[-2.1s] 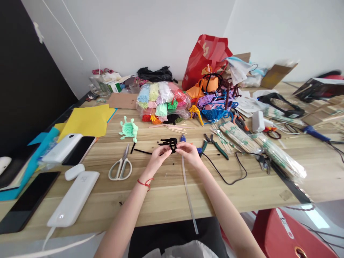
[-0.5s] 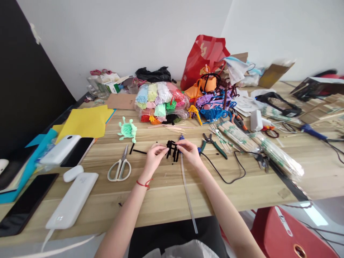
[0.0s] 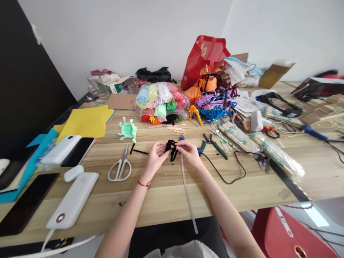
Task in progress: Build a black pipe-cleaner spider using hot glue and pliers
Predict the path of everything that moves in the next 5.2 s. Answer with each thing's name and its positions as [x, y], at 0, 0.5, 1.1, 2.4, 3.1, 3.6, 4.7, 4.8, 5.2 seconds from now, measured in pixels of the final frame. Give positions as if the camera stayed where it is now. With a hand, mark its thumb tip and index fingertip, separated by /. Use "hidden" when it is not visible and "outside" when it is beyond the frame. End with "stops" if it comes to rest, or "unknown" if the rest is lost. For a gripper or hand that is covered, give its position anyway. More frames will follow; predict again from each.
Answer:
left hand: [170, 152]/[165, 147] [172, 151]/[172, 150] stops

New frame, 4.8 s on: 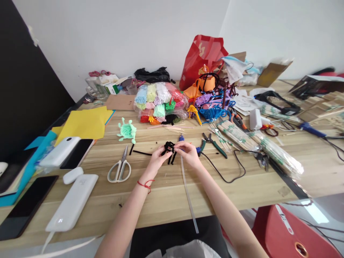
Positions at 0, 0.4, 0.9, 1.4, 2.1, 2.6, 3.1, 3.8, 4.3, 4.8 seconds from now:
right hand: [175, 150]/[176, 149] [175, 150]/[175, 148] [176, 149]/[176, 144] [179, 148]/[180, 145] [186, 140]/[186, 142] [205, 134]/[203, 146] [199, 137]/[199, 140] [178, 151]/[176, 148] [179, 151]/[176, 148] [178, 150]/[177, 145]

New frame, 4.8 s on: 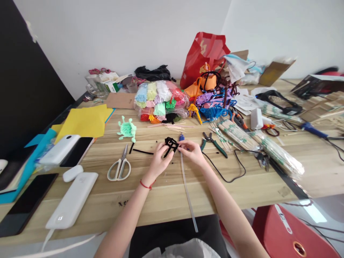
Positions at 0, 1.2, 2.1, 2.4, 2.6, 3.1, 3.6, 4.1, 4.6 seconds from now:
black pipe-cleaner spider: [171, 145] [172, 145] [176, 141] [178, 140] [178, 140] [169, 148] [170, 149] [169, 154] [172, 154]
left hand: [173, 153]/[175, 150] [173, 153]/[175, 151] [163, 145]/[159, 147] [160, 144]/[157, 144] [160, 143]/[161, 143] [164, 146]/[164, 145] [168, 148]/[169, 148] [170, 154]/[176, 146] [171, 157]/[178, 148]
right hand: [179, 149]/[177, 144] [180, 149]/[179, 145] [184, 144]/[185, 140] [186, 142]/[187, 139] [186, 142]/[187, 139] [176, 150]/[177, 147] [181, 145]/[177, 148] [176, 149]/[174, 148] [178, 149]/[178, 151]

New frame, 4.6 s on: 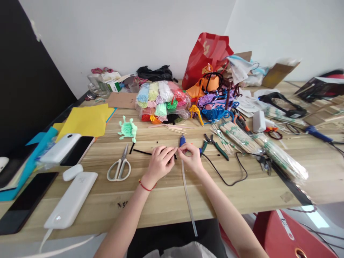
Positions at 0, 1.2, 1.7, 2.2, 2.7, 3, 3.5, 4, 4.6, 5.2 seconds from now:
black pipe-cleaner spider: [173, 156] [168, 154] [169, 143] [165, 141] [163, 140] [164, 139] stops
green-handled pliers: [211, 143] [210, 141] [210, 141] [222, 133] [188, 142] [175, 149] stops
left hand: [172, 158]/[179, 150] [173, 156]/[176, 151] [167, 149]/[168, 145] [166, 149]/[165, 146] [165, 150]/[166, 148] [166, 150]/[163, 148] [166, 151]/[164, 150] [167, 151]/[162, 151] stops
right hand: [178, 151]/[179, 153] [206, 144]/[217, 142] [202, 147]/[216, 145] [236, 137]/[216, 133] [186, 152]/[188, 138] [177, 159]/[179, 142] [177, 159]/[179, 142] [178, 159]/[179, 143] stops

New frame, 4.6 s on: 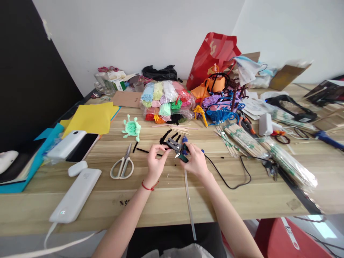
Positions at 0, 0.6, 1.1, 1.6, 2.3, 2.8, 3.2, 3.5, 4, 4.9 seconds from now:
black pipe-cleaner spider: [168, 138] [168, 138] [170, 140] [174, 146] [174, 147] [175, 149] [175, 149] [174, 149] [170, 145] [166, 139]
green-handled pliers: [178, 149] [179, 149] [192, 143] [216, 144] [215, 146] [215, 146] [215, 146] [211, 144] [215, 146] [175, 148]
left hand: [170, 151]/[164, 151] [169, 150]/[163, 151] [169, 149]/[163, 147] [170, 148]/[170, 143] [175, 153]/[176, 150] [175, 154]/[178, 152] [176, 155]/[178, 152] [173, 152]/[174, 149] [168, 147]/[165, 144] [166, 147]/[160, 143]
right hand: [183, 159]/[182, 145] [183, 158]/[182, 145] [188, 152]/[194, 136] [210, 148]/[221, 140] [181, 152]/[178, 146] [181, 153]/[180, 152] [182, 152]/[181, 153] [201, 146]/[210, 140] [210, 149]/[224, 144] [176, 162]/[179, 144]

